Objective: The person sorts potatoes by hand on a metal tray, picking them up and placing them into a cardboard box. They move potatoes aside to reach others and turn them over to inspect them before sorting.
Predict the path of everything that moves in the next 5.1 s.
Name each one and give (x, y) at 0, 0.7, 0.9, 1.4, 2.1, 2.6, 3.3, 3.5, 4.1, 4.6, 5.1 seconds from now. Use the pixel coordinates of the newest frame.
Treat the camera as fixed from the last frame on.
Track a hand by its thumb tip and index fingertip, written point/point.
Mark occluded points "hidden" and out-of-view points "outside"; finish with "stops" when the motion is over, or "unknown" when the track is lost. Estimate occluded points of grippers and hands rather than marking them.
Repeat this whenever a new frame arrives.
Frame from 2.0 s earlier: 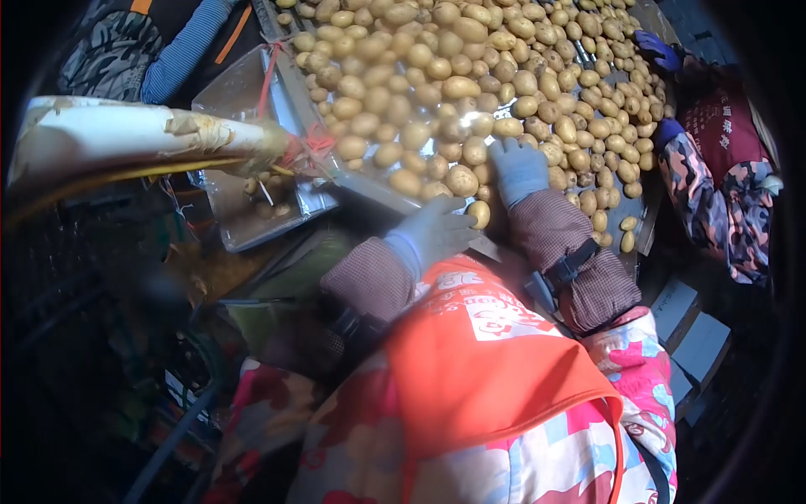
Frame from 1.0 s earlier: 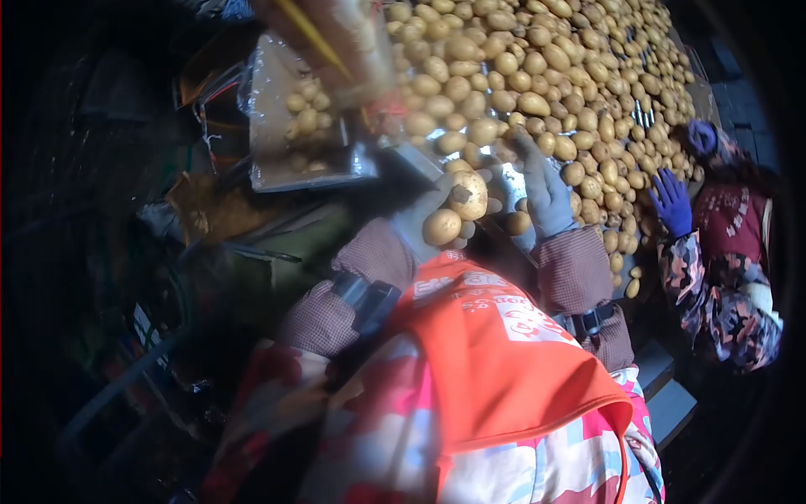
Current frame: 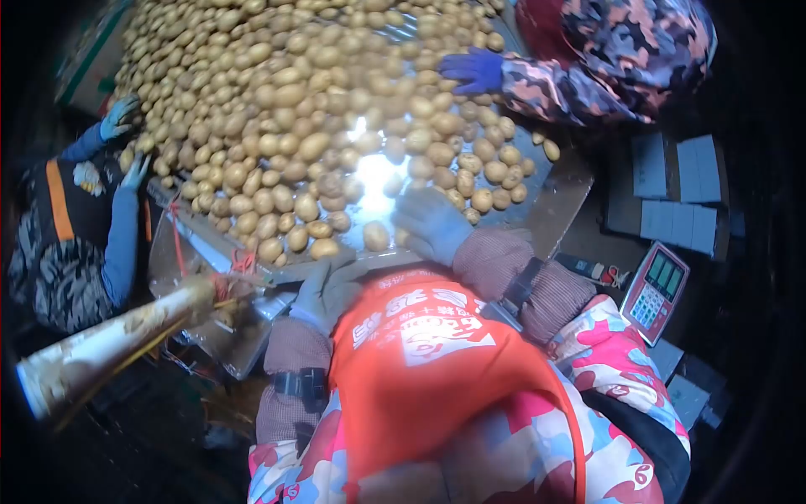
round yellow potato: hidden (374, 234) (374, 234) (375, 235) (238, 344) hidden hidden hidden hidden hidden hidden
smooth pale yellow potato: hidden hidden hidden hidden hidden hidden (302, 238) (300, 257) (244, 335) (177, 374) hidden
oval golden potato: hidden hidden hidden hidden hidden hidden (288, 115) (288, 227) hidden hidden hidden
left hand: (320, 257)/(348, 257) (330, 224)/(358, 231) (331, 224)/(359, 230) (334, 222)/(359, 230) (225, 354)/(231, 342) (286, 247)/(302, 238) (272, 223)/(293, 200) (266, 233)/(287, 221) (221, 341)/(227, 321) (211, 364)/(217, 350) (315, 258)/(343, 260)
right hand: (411, 242)/(399, 216) (451, 163)/(440, 139) (491, 153)/(483, 124) (453, 150)/(442, 135) (400, 135)/(393, 123) (306, 168)/(309, 146) (291, 132)/(279, 112) (294, 208)/(282, 193) (357, 214)/(339, 170) (381, 204)/(373, 190) (492, 197)/(492, 175)

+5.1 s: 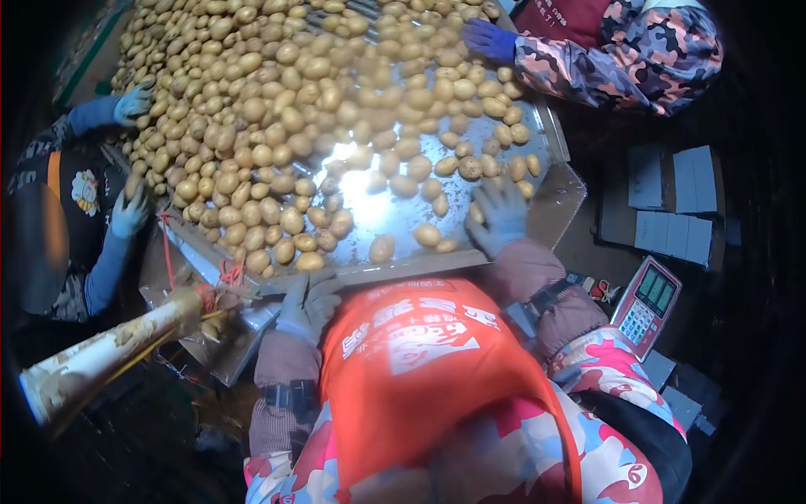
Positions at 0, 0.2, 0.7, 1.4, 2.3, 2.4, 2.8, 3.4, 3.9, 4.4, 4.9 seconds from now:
round scarred potato: hidden hidden hidden (464, 206) (464, 206) (464, 206) (405, 266) (327, 285) (304, 289) (326, 292) (373, 292)
left hand: (299, 272)/(327, 274) (315, 238)/(345, 240) (310, 231)/(344, 238) (313, 233)/(344, 238) (314, 231)/(347, 236) (315, 229)/(348, 236) (412, 226)/(434, 228) (332, 287)/(315, 250) (262, 304)/(274, 279) (259, 301)/(296, 275) (396, 320)/(363, 281)
right hand: (478, 213)/(479, 190) (525, 145)/(529, 131) (475, 187)/(475, 172) (507, 166)/(504, 143) (488, 182)/(482, 167) (485, 184)/(483, 167) (449, 190)/(443, 167) (441, 183)/(433, 159) (362, 256)/(347, 239) (361, 261)/(354, 249) (375, 255)/(367, 243)

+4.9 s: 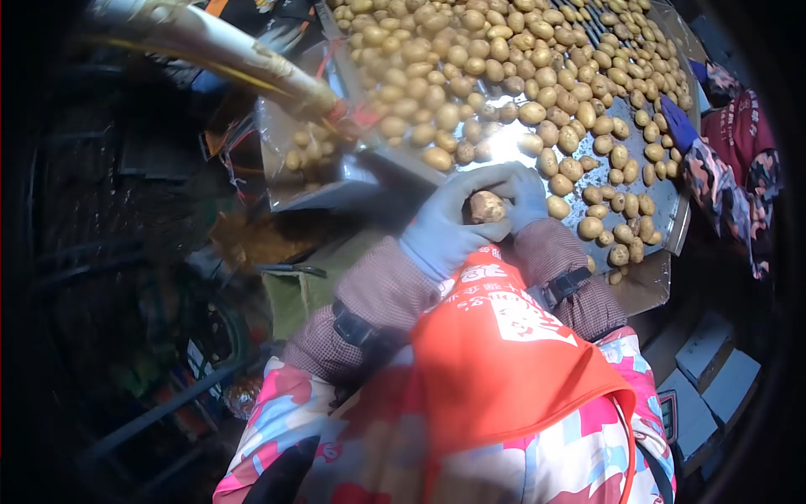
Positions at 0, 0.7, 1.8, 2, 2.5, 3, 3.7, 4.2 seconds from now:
round scarred potato: (486, 207) (508, 196) (191, 158) hidden hidden hidden hidden hidden
small spotted potato: hidden hidden hidden hidden hidden hidden (538, 182) (403, 185)
left hand: (509, 225)/(505, 175) (520, 204)/(525, 144) (225, 184)/(222, 192) (264, 169)/(266, 174) (470, 156)/(469, 169) (477, 148)/(481, 157) (536, 182)/(541, 190) (409, 173)/(423, 176)
right hand: (500, 190)/(501, 176) (523, 209)/(517, 188) (500, 192)/(499, 189) (496, 183)/(491, 171) (579, 243)/(588, 227) (628, 205)/(638, 188) (609, 166)/(607, 167) (561, 86)/(562, 76)

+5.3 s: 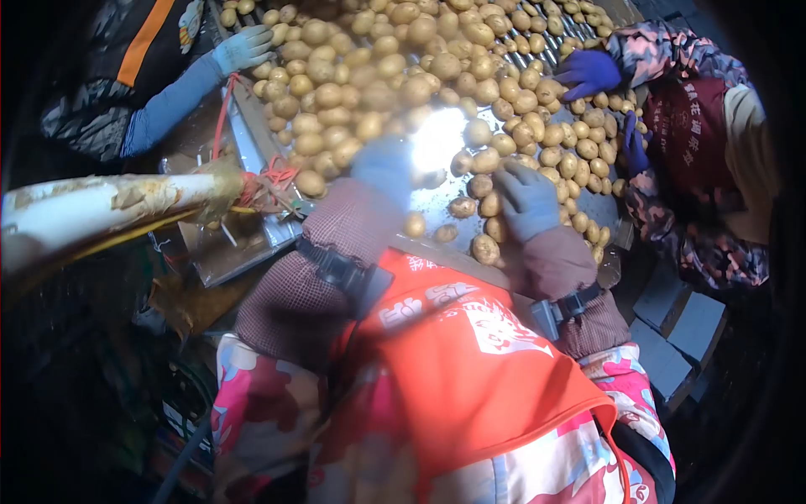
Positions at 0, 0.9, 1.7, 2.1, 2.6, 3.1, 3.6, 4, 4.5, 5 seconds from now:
left hand: (401, 173)/(401, 156) (398, 179)/(403, 159) (255, 316)/(256, 310) (204, 252)/(211, 249) (279, 248)/(288, 253) (418, 216)/(420, 216) (485, 258)/(497, 249) (498, 266)/(506, 246) (509, 280)/(515, 248) (429, 240)/(422, 188)
right hand: (506, 192)/(501, 175) (520, 206)/(518, 186) (456, 125)/(460, 118) (369, 274)/(347, 250) (521, 268)/(522, 255) (519, 240)/(521, 221) (560, 264)/(569, 239) (519, 231)/(532, 204) (533, 264)/(547, 242) (500, 244)/(521, 217)

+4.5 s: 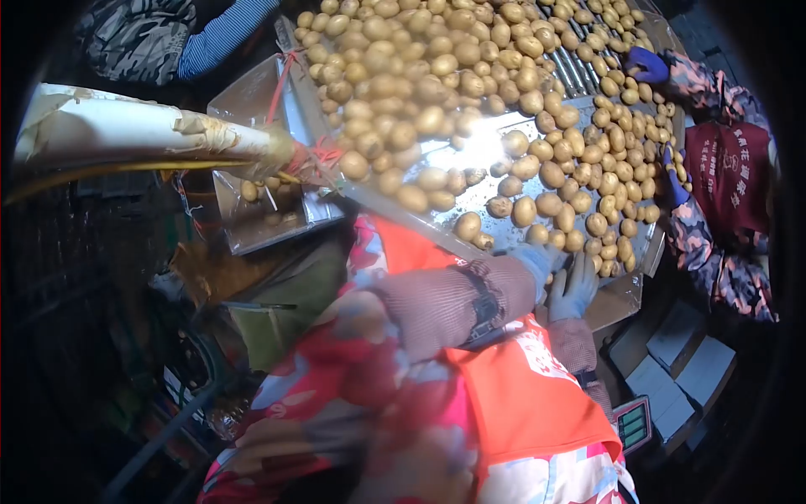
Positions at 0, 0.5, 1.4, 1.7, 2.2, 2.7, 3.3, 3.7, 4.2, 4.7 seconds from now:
large rough-skinned potato: hidden (446, 195) (234, 229) hidden hidden hidden hidden hidden hidden hidden
small yellow potato: hidden hidden hidden hidden hidden hidden hidden (488, 216) (488, 216) (466, 242)
left hand: (537, 284)/(545, 253) (468, 224)/(466, 174) (244, 246)/(242, 224) (215, 298)/(199, 290) (468, 196)/(465, 201) (467, 182)/(466, 188) (463, 181)/(461, 189) (470, 181)/(469, 188) (473, 180)/(471, 185) (495, 233)/(497, 230)
right hand: (561, 271)/(577, 250) (532, 246)/(554, 222) (498, 240)/(516, 207) (525, 242)/(535, 207) (581, 179)/(599, 154) (637, 165)/(645, 158) (602, 205)/(602, 193) (623, 225)/(633, 207) (600, 204)/(605, 186) (586, 221)/(586, 210)

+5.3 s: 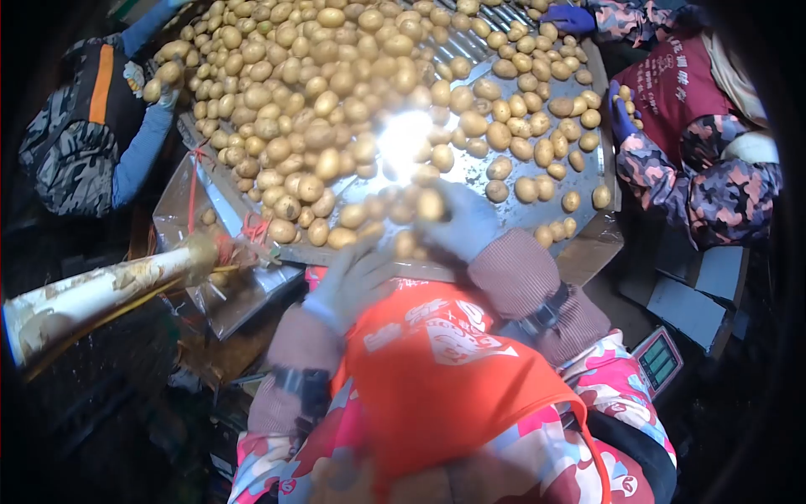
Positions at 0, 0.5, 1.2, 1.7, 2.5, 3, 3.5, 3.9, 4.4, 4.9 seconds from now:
oval reddish-brown potato: hidden hidden hidden hidden (425, 266) (374, 291) (371, 274) (347, 286) (318, 297) (164, 359)
pale oval potato: hidden hidden hidden hidden hidden hidden (416, 228) (375, 253) (317, 272) hidden
left hand: (358, 251)/(378, 244) (199, 310)/(211, 298) (345, 220)/(368, 234) (347, 224)/(367, 236) (449, 270)/(461, 260) (371, 282)/(398, 258) (393, 268)/(407, 252) (352, 262)/(369, 251) (301, 263)/(329, 260) (151, 362)/(153, 350)
right hand: (414, 226)/(417, 193) (493, 145)/(506, 114) (450, 128)/(461, 104) (546, 227)/(549, 217) (505, 194)/(512, 175) (495, 207)/(498, 187) (431, 234)/(426, 200) (381, 251)/(369, 223) (328, 290)/(309, 264) (388, 271)/(374, 237)

